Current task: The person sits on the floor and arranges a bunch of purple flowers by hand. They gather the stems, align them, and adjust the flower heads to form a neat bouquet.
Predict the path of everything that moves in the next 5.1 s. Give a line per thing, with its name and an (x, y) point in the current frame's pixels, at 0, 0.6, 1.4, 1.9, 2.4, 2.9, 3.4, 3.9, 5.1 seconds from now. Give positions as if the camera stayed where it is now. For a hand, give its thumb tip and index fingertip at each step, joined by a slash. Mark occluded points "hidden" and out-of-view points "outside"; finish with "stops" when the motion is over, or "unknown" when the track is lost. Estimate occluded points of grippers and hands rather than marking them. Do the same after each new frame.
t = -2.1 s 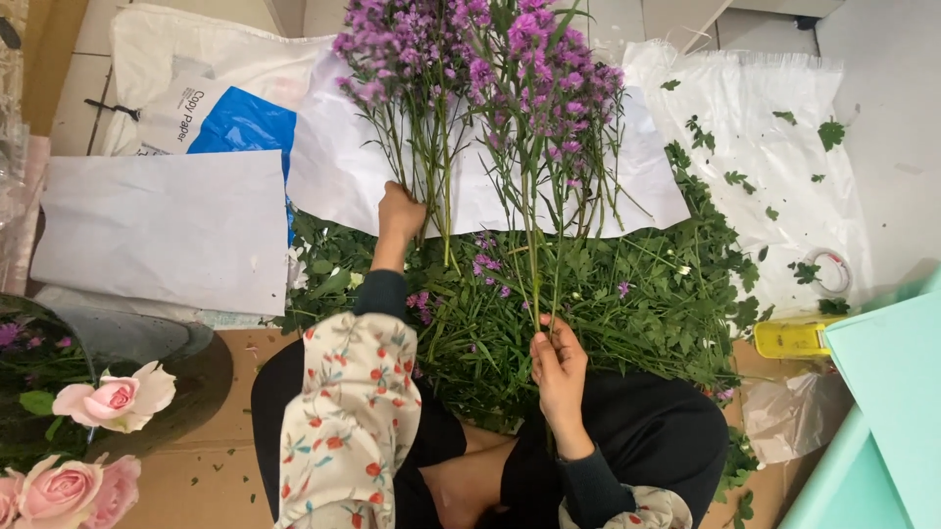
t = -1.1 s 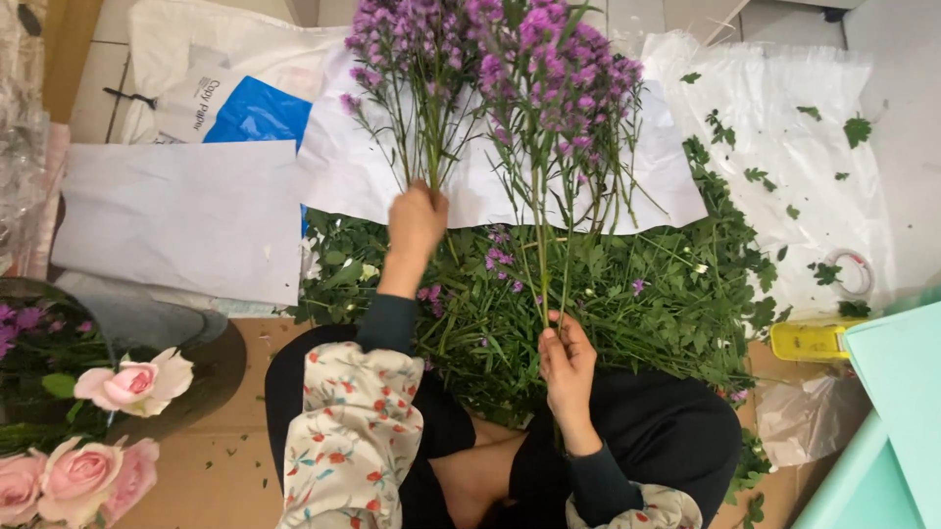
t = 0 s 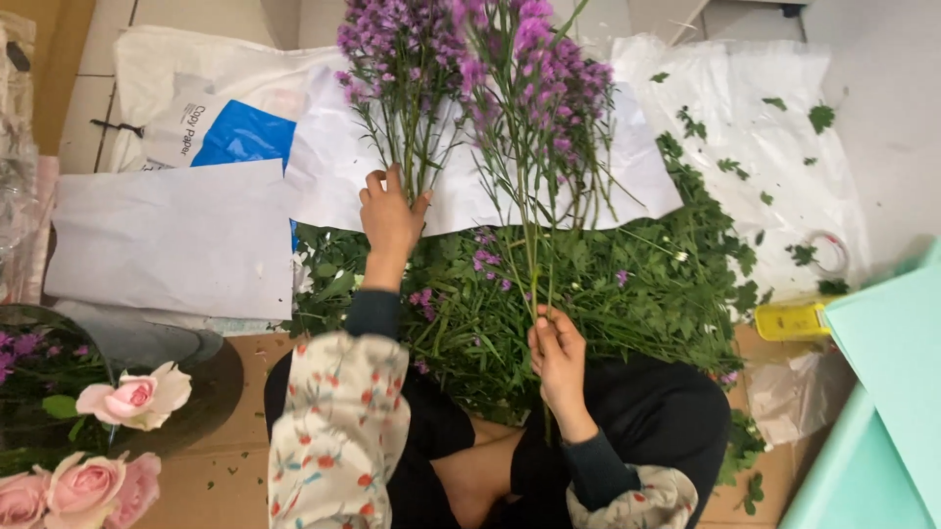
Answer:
branching purple flower stem: (522, 140) (500, 157) (525, 142) (533, 163) (528, 159) (522, 159) (525, 140) (522, 140) (549, 143)
left hand: (428, 194)/(395, 167) (483, 269)/(502, 284) (512, 327)/(506, 344) (468, 242)/(495, 266) (456, 198)/(491, 210) (432, 215)/(449, 177) (375, 205)/(441, 166) (442, 228)/(422, 190) (554, 245)/(519, 218)
right hand: (545, 319)/(533, 310) (527, 349)/(514, 334) (533, 345)/(517, 367) (534, 352)/(519, 371) (529, 365)/(514, 385) (525, 366)/(512, 387) (528, 360)/(514, 382) (528, 357)/(514, 380) (535, 349)/(519, 368)

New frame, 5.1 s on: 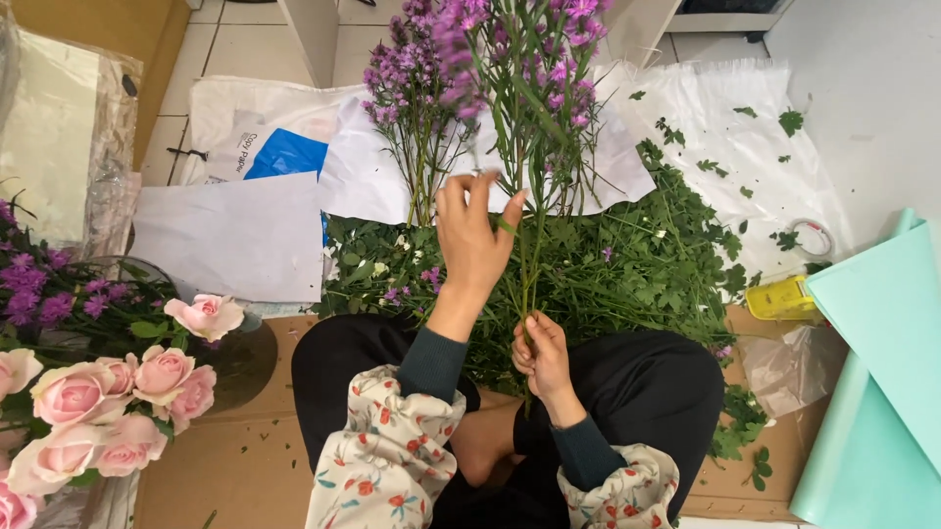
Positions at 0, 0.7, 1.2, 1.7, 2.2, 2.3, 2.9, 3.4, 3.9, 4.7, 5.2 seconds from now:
branching purple flower stem: (529, 140) (522, 140) (530, 149) (532, 146) (549, 150) (547, 152) (547, 153) (544, 150) (534, 154) stops
left hand: (525, 192)/(499, 176) (525, 203)/(503, 209) (483, 206)/(483, 201) (505, 197)/(514, 170) (493, 228)/(502, 249) (498, 218)/(509, 242) (498, 242)/(510, 235) (516, 232)/(525, 245) (522, 222)/(524, 224) (479, 243)/(496, 268) (509, 266)/(508, 297)
right hand: (531, 317)/(517, 335) (531, 317)/(517, 335) (536, 315)/(524, 335) (537, 317)/(526, 336) (544, 317)/(533, 337) (541, 316)/(532, 337) (545, 322)/(542, 342) (546, 322)/(545, 343) (541, 324)/(540, 346) (530, 310)/(512, 340) (530, 311)/(513, 344)

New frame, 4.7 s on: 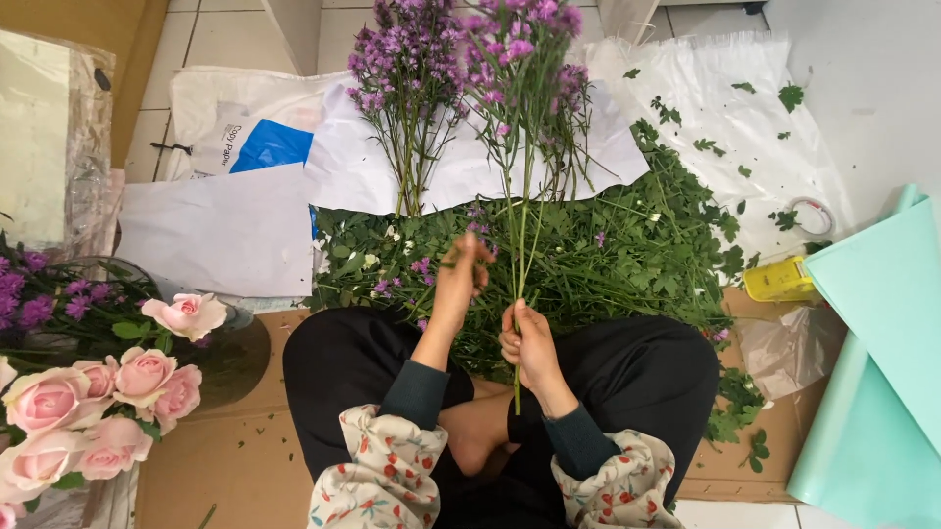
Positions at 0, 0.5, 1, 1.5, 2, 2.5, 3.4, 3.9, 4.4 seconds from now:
branching purple flower stem: (525, 140) (517, 138) (515, 141) (517, 137) (521, 136) (510, 136) (484, 133) (486, 125) (504, 128)
left hand: (467, 232)/(487, 256) (499, 254)/(499, 285) (495, 238)/(486, 214) (488, 230)/(500, 236) (514, 270)/(512, 273) (506, 230)/(512, 233) (503, 270)/(494, 293) (500, 224)/(495, 230) (497, 191)/(476, 155)
right hand: (522, 298)/(505, 329) (523, 300)/(507, 333) (525, 301)/(508, 339) (525, 300)/(509, 338) (526, 298)/(508, 336) (519, 299)/(501, 337) (502, 303)/(493, 337) stops

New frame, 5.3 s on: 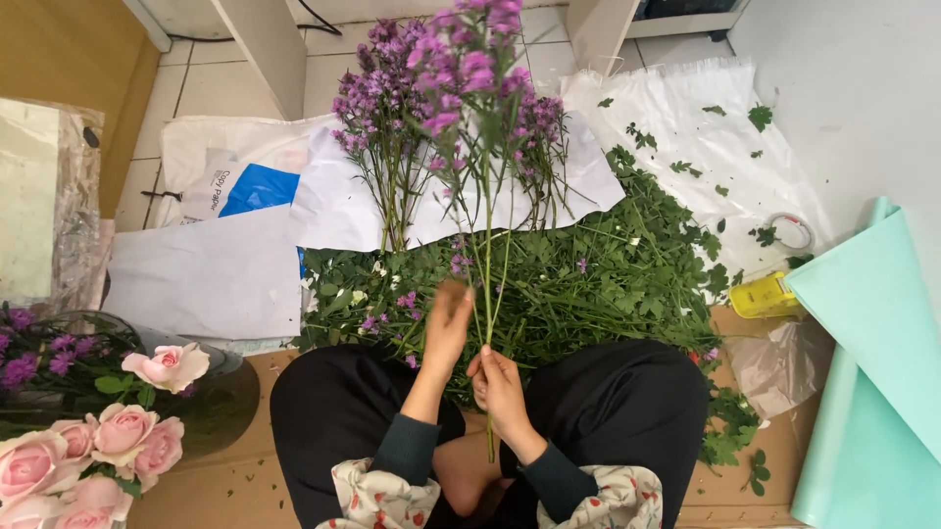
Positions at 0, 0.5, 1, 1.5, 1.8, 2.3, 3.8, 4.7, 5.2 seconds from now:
branching purple flower stem: (484, 169) (485, 168) (472, 175) (442, 171) (439, 170) (440, 175) (438, 185) (433, 183) (447, 190)
left hand: (469, 295)/(465, 286) (457, 285)/(480, 284) (471, 278)/(479, 257) (463, 293)/(467, 284) (461, 302)/(468, 293) (454, 309)/(464, 299) (478, 322)/(476, 323) (481, 323)/(488, 329) (479, 321)/(485, 329)
right hand: (488, 348)/(473, 374) (492, 355)/(485, 392) (497, 345)/(460, 382) (484, 276)/(486, 248) (461, 251)/(461, 247) (472, 228)/(489, 213) (469, 282)/(479, 298) (439, 185)/(436, 163) (480, 261)/(478, 234)

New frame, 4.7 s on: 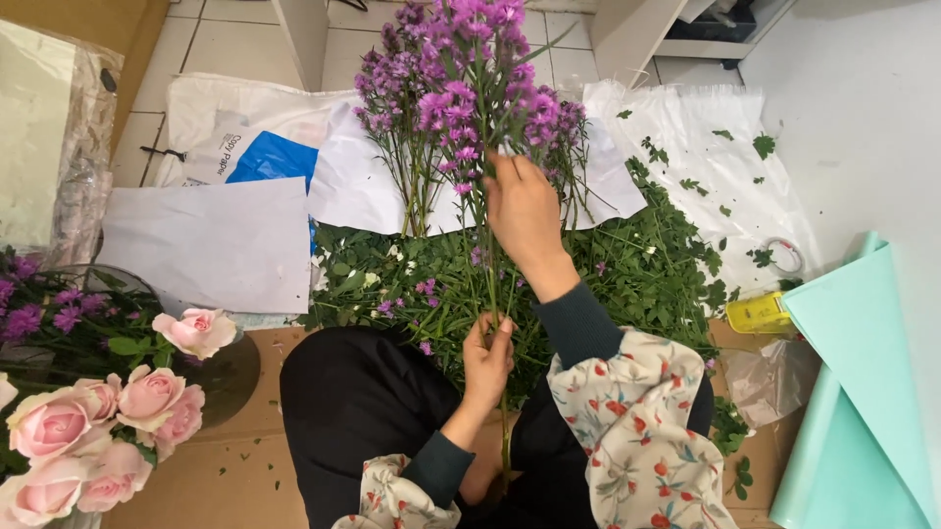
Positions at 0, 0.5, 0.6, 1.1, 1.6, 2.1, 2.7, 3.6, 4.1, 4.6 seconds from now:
left hand: (505, 320)/(511, 327) (505, 319)/(510, 327) (509, 323)/(513, 330) (505, 321)/(511, 329) (505, 322)/(512, 330) (508, 325)/(513, 332) (484, 307)/(495, 314) (469, 239)/(456, 224) (454, 202)/(454, 191) (453, 200)/(455, 183)
right hand: (490, 179)/(490, 157) (525, 259)/(524, 232) (497, 244)/(495, 201) (506, 279)/(499, 275) (503, 249)/(504, 250) (512, 230)/(522, 191) (512, 289)/(506, 279) (504, 344)/(489, 356) (502, 350)/(487, 364) (501, 350)/(486, 365)

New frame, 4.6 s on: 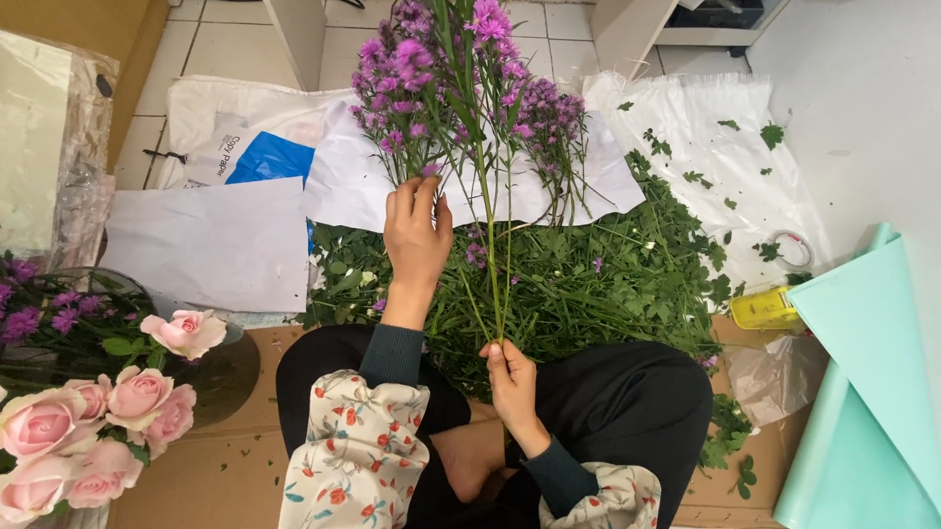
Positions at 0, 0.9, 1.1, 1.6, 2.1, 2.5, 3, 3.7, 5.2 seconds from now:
branching purple flower stem: (479, 169) (490, 167) (501, 171) (505, 168) (504, 172) (509, 174) (506, 176) (492, 182) (488, 183)
left hand: (439, 194)/(440, 177) (483, 250)/(484, 254) (446, 241)/(454, 230) (473, 165)/(441, 175) (443, 188)/(444, 188) (426, 216)/(440, 220) (473, 223)/(466, 240) (455, 184)/(446, 174) (447, 139)/(426, 128)
right hand: (495, 344)/(480, 359) (503, 338)/(483, 354) (506, 340)/(486, 356) (508, 341)/(489, 360) (506, 341)/(489, 361) (509, 340)/(491, 359) (507, 341)/(489, 362) (509, 341)/(504, 372) (508, 343)/(504, 373)

